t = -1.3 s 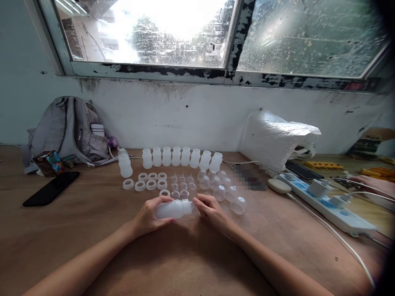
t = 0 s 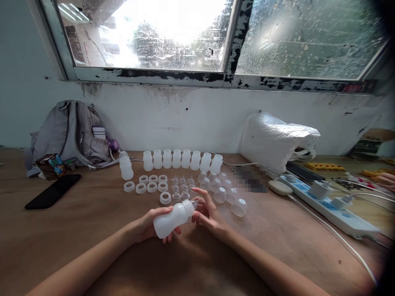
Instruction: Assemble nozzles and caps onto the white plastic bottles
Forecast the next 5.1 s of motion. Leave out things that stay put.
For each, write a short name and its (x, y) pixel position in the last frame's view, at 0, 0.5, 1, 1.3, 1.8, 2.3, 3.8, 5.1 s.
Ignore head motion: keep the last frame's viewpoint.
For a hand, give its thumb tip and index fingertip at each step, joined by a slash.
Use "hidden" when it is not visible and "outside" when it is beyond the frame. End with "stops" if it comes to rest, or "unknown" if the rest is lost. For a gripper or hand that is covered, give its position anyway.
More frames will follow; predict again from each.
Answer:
white plastic bottle: (170, 221) (170, 225) (176, 218) (171, 211) (171, 209) (171, 210) (179, 225) (165, 206)
white collar with clear nozzle: (189, 208) (189, 212) (192, 211) (185, 206) (183, 203) (185, 204) (195, 220) (165, 192)
clear dome cap: (220, 195) (220, 195) (220, 195) (218, 195) (216, 196) (193, 200) (200, 218) (164, 187)
left hand: (171, 206)/(182, 220) (175, 213)/(185, 220) (178, 230)/(182, 206) (174, 219)/(176, 199) (173, 217)/(174, 198) (173, 218)/(174, 199) (178, 234)/(183, 210) (169, 218)/(162, 195)
right hand: (193, 213)/(193, 191) (190, 217)/(183, 202) (188, 221)/(185, 207) (204, 194)/(202, 184) (215, 191)/(217, 190) (198, 194)/(198, 197) (202, 212)/(197, 220) (198, 199)/(190, 198)

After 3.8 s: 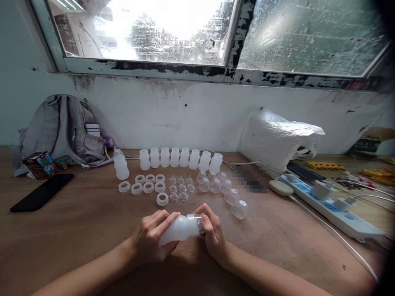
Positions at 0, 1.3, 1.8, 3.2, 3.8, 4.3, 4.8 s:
white plastic bottle: (176, 230) (161, 207) (160, 199) (131, 164) stops
white collar with clear nozzle: (193, 224) (161, 193) (157, 180) hidden (130, 153) stops
clear dome cap: (199, 224) (161, 188) (156, 174) hidden (129, 148) stops
white screw collar ring: (162, 199) (162, 199) (162, 199) (162, 199) (163, 200) (169, 198) (183, 207)
clear silicone nozzle: (183, 196) (183, 196) (183, 196) (183, 196) (183, 195) (178, 210) (184, 207)
left hand: (175, 240)/(180, 214) (166, 222)/(158, 196) (163, 174)/(160, 169) (136, 147)/(133, 137) (166, 205)/(163, 202) (165, 202)/(167, 201) (179, 215)/(182, 208)
right hand: (201, 215)/(196, 224) (197, 202)/(188, 200) (197, 202)/(187, 201) (192, 201)/(185, 202) (184, 195)/(184, 193) (179, 214)/(174, 207) (188, 215)/(178, 195)

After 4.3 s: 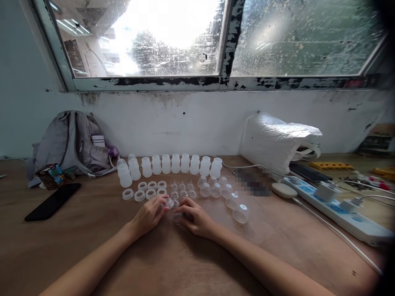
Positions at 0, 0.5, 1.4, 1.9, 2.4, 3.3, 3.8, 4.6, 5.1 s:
white screw collar ring: (169, 203) (182, 211) (179, 215) (176, 213) (183, 208) (184, 213) (172, 202) (182, 193) (178, 200)
clear silicone nozzle: (179, 215) (184, 212) (181, 213) (179, 213) (184, 208) (185, 212) (176, 203) (186, 193) (182, 200)
left hand: (166, 208)/(168, 206) (179, 219)/(183, 213) (178, 213)/(179, 215) (174, 201)/(178, 204) (176, 226)/(184, 204) (182, 220)/(185, 209) (173, 205)/(175, 204) (153, 170)/(150, 165) (149, 161)/(146, 163)
right hand: (180, 219)/(175, 212) (189, 220)/(178, 201) (179, 225)/(175, 204) (182, 213)/(181, 209) (186, 209)/(189, 207) (186, 211)/(185, 207) (181, 204)/(179, 206) (190, 196)/(192, 205) (187, 200)/(188, 207)

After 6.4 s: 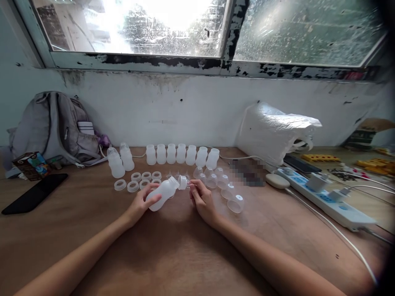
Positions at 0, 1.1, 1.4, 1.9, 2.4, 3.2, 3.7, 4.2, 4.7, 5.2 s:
white plastic bottle: (163, 194) (160, 205) (161, 203) (164, 204) (165, 206) (161, 205) (157, 204) (153, 199) (158, 202) (158, 204)
white screw collar ring: (183, 183) (180, 200) (180, 194) (181, 198) (182, 195) (179, 197) (177, 194) (173, 190) (178, 195) (179, 197)
clear silicone nozzle: (188, 185) (185, 200) (185, 192) (186, 193) (188, 193) (187, 194) (184, 192) (179, 189) (184, 195) (185, 196)
clear dome cap: (235, 204) (235, 204) (235, 204) (235, 204) (235, 204) (235, 204) (226, 197) (186, 187) (186, 194) (186, 198)
left hand: (160, 195)/(162, 188) (162, 201)/(165, 199) (162, 203)/(165, 196) (167, 207)/(167, 200) (169, 205)/(170, 204) (163, 209)/(164, 193) (162, 209)/(160, 193) (159, 201)/(158, 191) (163, 205)/(161, 193) (162, 207)/(162, 193)
right hand: (192, 186)/(188, 186) (187, 190)/(193, 203) (190, 186)/(185, 191) (184, 195)/(179, 189) (183, 200)/(178, 189) (197, 197)/(195, 194) (221, 196)/(220, 192) (195, 187)/(195, 184) (194, 198)/(190, 185) (190, 202)/(188, 189)

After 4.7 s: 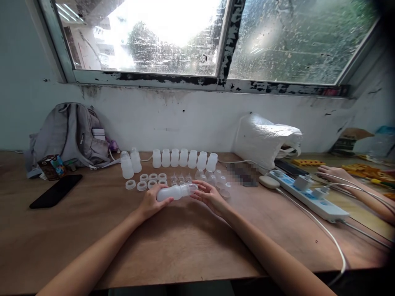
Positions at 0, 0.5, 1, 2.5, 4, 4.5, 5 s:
white plastic bottle: (169, 194) (169, 195) (172, 197) (180, 200) (147, 160) stops
white screw collar ring: (184, 191) (185, 192) (186, 194) (180, 187) hidden (146, 151) (146, 151)
clear dome cap: (191, 189) (192, 192) (191, 191) (180, 182) hidden (145, 148) (145, 148)
left hand: (171, 198)/(169, 189) (170, 200)/(170, 188) (172, 203)/(171, 191) (180, 198)/(174, 178) (147, 148)/(145, 146) (162, 178)/(160, 176) (167, 182)/(168, 181)
right hand: (198, 192)/(194, 182) (194, 195)/(192, 185) (194, 196)/(191, 187) (204, 184)/(203, 180) (197, 190)/(196, 187) (194, 194)/(192, 193) (177, 194)/(176, 189)

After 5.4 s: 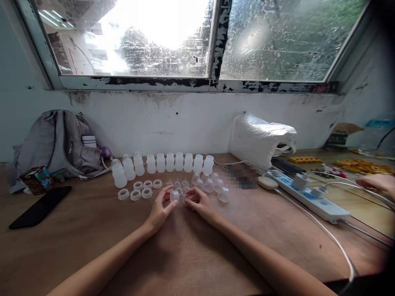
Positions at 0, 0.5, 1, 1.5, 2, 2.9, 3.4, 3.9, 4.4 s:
white screw collar ring: (175, 196) (178, 202) (180, 207) (181, 207) (184, 213) (185, 216) (181, 211) (175, 209) (177, 202)
clear silicone nozzle: (185, 197) (182, 202) (183, 207) (181, 207) (184, 213) (185, 215) (181, 208) (180, 209) (182, 203)
left hand: (176, 201)/(174, 188) (180, 209)/(179, 197) (181, 216)/(181, 202) (181, 215)/(182, 200) (182, 222)/(187, 205) (186, 224)/(187, 208) (179, 215)/(177, 204) (171, 205)/(174, 201) (177, 204)/(173, 194)
right hand: (187, 200)/(187, 195) (185, 208)/(181, 198) (187, 207)/(183, 199) (185, 203)/(184, 199) (182, 212)/(184, 209) (183, 212)/(183, 210) (185, 201)/(182, 197) (184, 204)/(185, 206) (186, 199)/(188, 202)

